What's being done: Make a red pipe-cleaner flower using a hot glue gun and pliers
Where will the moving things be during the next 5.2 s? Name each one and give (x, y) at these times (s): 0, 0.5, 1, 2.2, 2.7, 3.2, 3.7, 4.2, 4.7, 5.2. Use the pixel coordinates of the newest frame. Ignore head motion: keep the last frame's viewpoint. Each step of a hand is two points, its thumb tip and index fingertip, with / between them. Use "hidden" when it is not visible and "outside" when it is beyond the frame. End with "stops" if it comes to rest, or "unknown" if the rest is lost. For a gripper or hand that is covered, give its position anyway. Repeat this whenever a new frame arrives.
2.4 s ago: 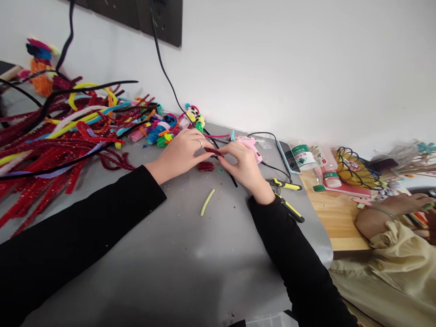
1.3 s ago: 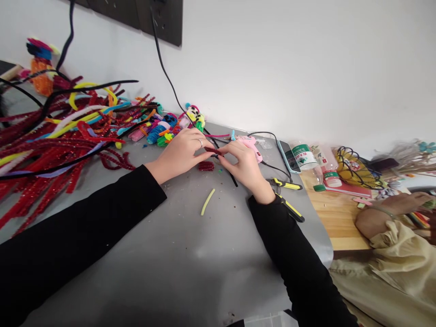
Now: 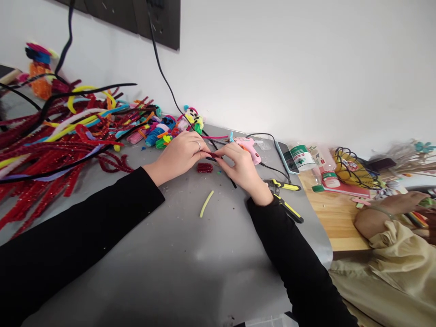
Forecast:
small folded red pipe-cleaner piece: (212, 154) (209, 150) hidden hidden (201, 154) (201, 154) (201, 154) (201, 154) hidden hidden
wider folded red pipe-cleaner piece: (204, 168) (204, 168) (204, 168) (215, 145) (209, 143) (203, 141) (199, 139) (200, 141) (203, 146) (202, 146)
pink hot glue gun: (247, 147) (247, 147) (247, 147) (247, 147) (246, 145) (247, 145) (248, 133) (236, 130) (233, 131) (232, 131)
left hand: (211, 151)/(209, 156) (209, 147)/(213, 149) (201, 142)/(204, 144) (210, 149)/(214, 142) (205, 147)/(210, 141) (201, 139)/(208, 135) (197, 135)/(204, 132) (199, 135)/(204, 137) (203, 140)/(202, 137) (208, 142)/(201, 138)
right hand: (216, 156)/(212, 160) (220, 152)/(219, 145) (207, 171)/(205, 168) (219, 155)/(214, 141) (239, 148)/(250, 147) (244, 151)/(251, 150) (246, 143)/(258, 137) (238, 145)/(246, 135) stops

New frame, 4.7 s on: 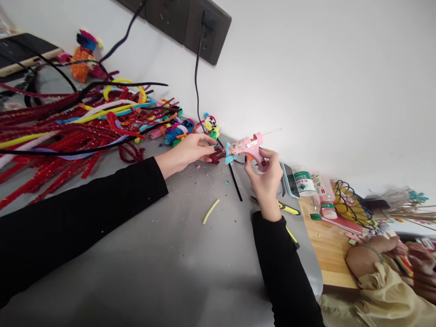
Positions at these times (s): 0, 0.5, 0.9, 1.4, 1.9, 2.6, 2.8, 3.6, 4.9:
pink hot glue gun: (247, 147) (247, 147) (247, 147) (246, 147) (246, 147) (248, 145) (249, 145) (251, 146) (254, 153)

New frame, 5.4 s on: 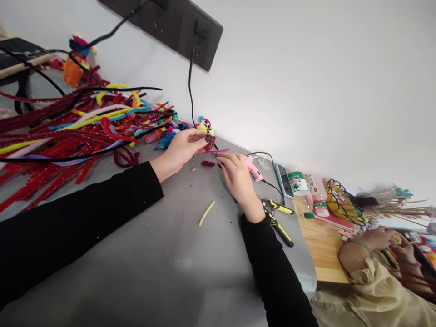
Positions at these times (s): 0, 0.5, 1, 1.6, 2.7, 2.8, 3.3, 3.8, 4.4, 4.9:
small folded red pipe-cleaner piece: (208, 164) (223, 158) (228, 154) (229, 154) (228, 155) (228, 155) (227, 156) (228, 158) hidden hidden
wider folded red pipe-cleaner piece: (210, 142) (213, 143) (223, 152) (224, 153) (224, 155) (224, 156) (224, 156) (225, 157) (221, 158) (220, 161)
left hand: (209, 141)/(208, 137) (213, 142)/(208, 139) (227, 156)/(217, 152) (230, 158)/(216, 153) (230, 160)/(218, 155) (231, 160)/(218, 155) (230, 159)/(218, 156) (227, 156)/(223, 154) (221, 165)/(225, 160) (225, 164)/(227, 163)
right hand: (224, 164)/(215, 160) (226, 161)/(225, 156) (231, 161)/(230, 156) (234, 160)/(236, 161) (232, 161)/(232, 160) (232, 161)/(231, 161) (231, 161)/(229, 164) (222, 165)/(225, 154) (224, 170)/(229, 151) (223, 171)/(219, 162)

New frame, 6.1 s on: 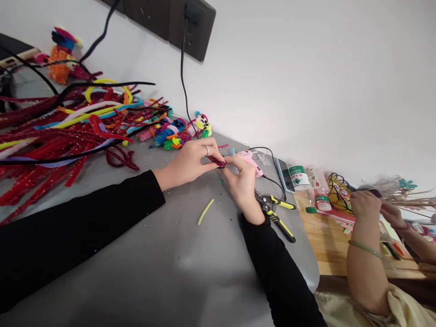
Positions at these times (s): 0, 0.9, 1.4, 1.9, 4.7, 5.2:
wider folded red pipe-cleaner piece: (219, 162) (219, 162) (218, 157) (220, 157) (205, 162) (205, 162)
left hand: (222, 161)/(223, 165) (225, 162)/(225, 165) (222, 158)/(223, 157) (220, 152)/(217, 152) unknown
right hand: (222, 164)/(216, 166) (221, 165)/(215, 163) (221, 165)/(218, 157) (225, 156)/(231, 144) outside outside

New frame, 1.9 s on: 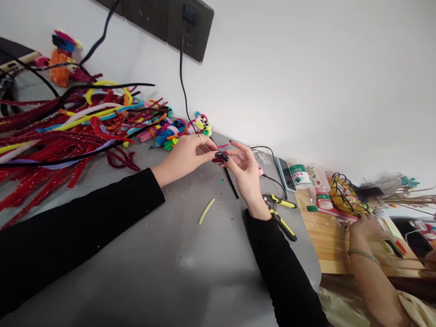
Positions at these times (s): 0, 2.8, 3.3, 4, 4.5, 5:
wider folded red pipe-cleaner piece: (220, 157) (205, 162) stops
purple pipe cleaner: (63, 164) hidden hidden hidden (108, 259) (154, 185)
long dark red pipe cleaner: hidden hidden hidden (160, 148) (121, 195) (154, 150)
right hand: (225, 157)/(231, 144) outside outside (196, 215)/(237, 153) (171, 187)/(164, 181) (194, 162)/(201, 139)

